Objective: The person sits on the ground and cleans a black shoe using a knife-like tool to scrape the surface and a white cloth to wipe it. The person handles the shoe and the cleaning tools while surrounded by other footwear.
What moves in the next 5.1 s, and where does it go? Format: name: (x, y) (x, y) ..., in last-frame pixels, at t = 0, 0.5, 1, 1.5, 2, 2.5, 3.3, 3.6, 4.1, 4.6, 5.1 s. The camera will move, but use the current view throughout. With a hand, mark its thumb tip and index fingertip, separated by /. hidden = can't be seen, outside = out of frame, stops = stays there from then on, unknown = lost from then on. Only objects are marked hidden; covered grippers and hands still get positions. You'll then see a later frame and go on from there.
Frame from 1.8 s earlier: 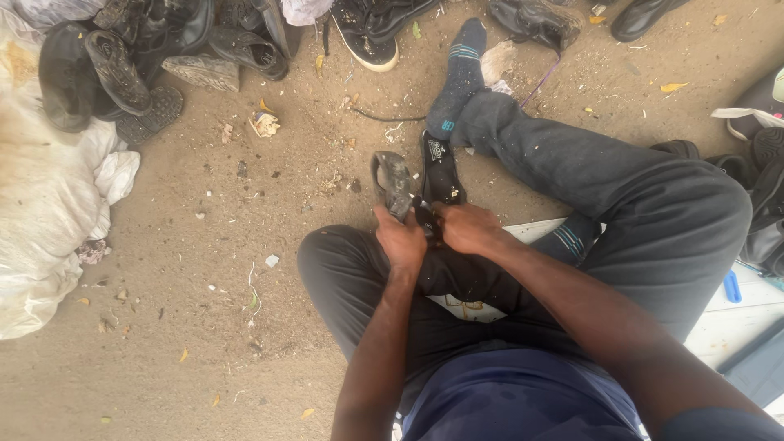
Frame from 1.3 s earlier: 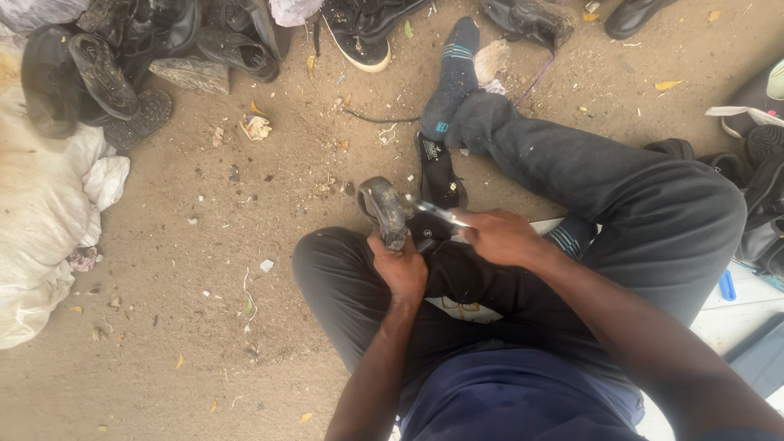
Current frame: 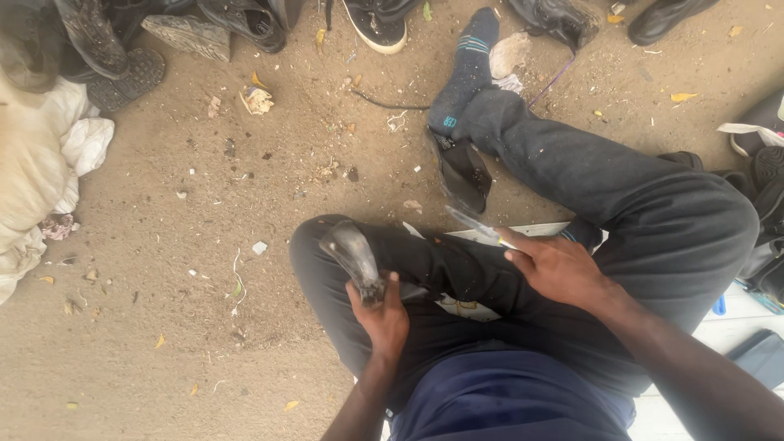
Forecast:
knife with pale handle: (483, 229) (465, 213) (464, 186) (469, 183) (447, 143) (492, 82) outside (522, 67) (478, 174) (456, 197) (445, 178)
dusty black shoe upper piece: (354, 257) (439, 144) (409, 147) (391, 136) (428, 163) hidden hidden hidden hidden hidden hidden
black shoe with stitched sole: (463, 173) (463, 173) (446, 195) (443, 193) (450, 196) (433, 193) hidden hidden hidden hidden hidden
worn black leather shoe: (551, 18) (551, 18) (551, 18) (551, 18) (551, 18) (551, 18) outside (501, 90) (394, 178) (408, 148) (398, 151)
left hand: (393, 276)/(374, 272) (434, 181)/(419, 159) (421, 172)/(411, 168) (402, 164)/(392, 158) (453, 213)/(448, 200) (425, 199)/(403, 196) (327, 136)/(331, 124) (415, 173)/(412, 163) (396, 191)/(381, 185) (414, 167)/(414, 163) (407, 173)/(403, 162)
right hand: (508, 255)/(498, 226) (484, 230)/(477, 226) (477, 211)/(477, 193) (483, 208)/(485, 190) (430, 180)/(445, 170) (504, 144)/(516, 138) (584, 23)/(594, 11) (525, 121)/(540, 110) (467, 205)/(484, 211) (465, 220)/(475, 225) (458, 204)/(460, 186)

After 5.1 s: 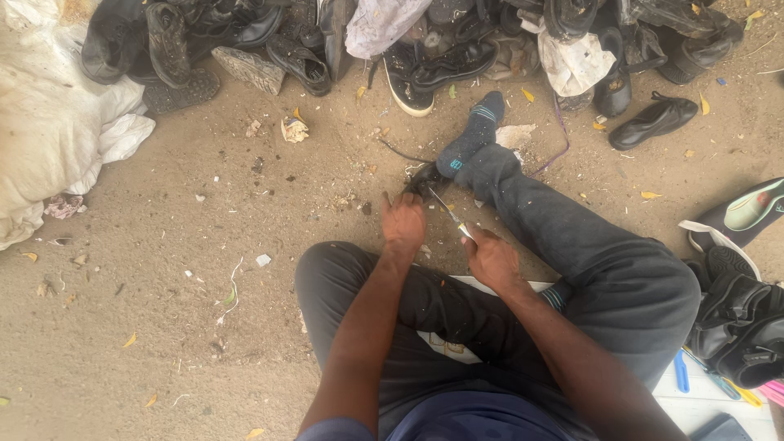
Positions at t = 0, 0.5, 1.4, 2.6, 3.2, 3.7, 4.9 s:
knife with pale handle: (454, 217) (425, 198) (432, 208) (477, 246) (484, 256) (482, 248) (472, 230)
worn black leather shoe: (420, 185) (433, 176) (438, 177) (461, 202) (468, 205) (484, 204) (447, 200)
left hand: (418, 211)/(416, 201) (425, 208)/(422, 202) (421, 208)/(419, 201) (462, 223)/(457, 216) (467, 226)/(464, 219) (468, 212)/(464, 208) (465, 210)/(459, 204)
right hand: (464, 241)/(467, 226) (442, 224)/(440, 208) (447, 231)/(446, 229) (478, 263)/(481, 261) (485, 276)/(491, 268) (480, 256)/(481, 254) (481, 247)/(480, 245)

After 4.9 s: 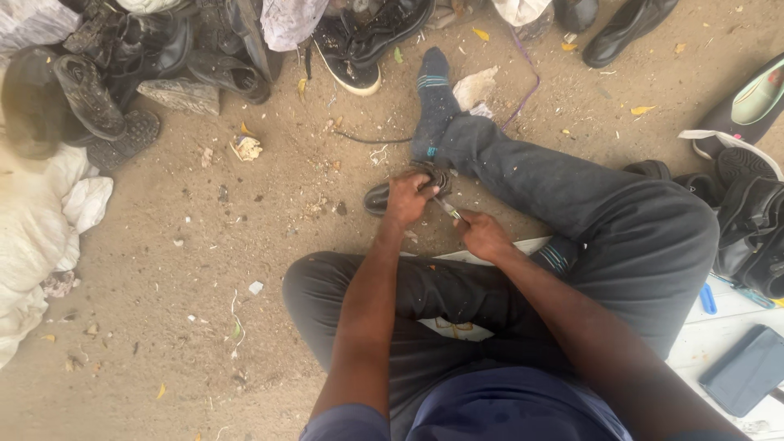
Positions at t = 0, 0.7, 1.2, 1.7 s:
knife with pale handle: (447, 208) (447, 235) (436, 198) (429, 203)
left hand: (436, 188)/(429, 182) (423, 174)/(416, 178) (416, 181)/(407, 176) (412, 180)/(410, 177)
right hand: (458, 225)/(459, 221) (455, 246)/(456, 241) (442, 212)/(444, 209) (440, 218)/(438, 217)

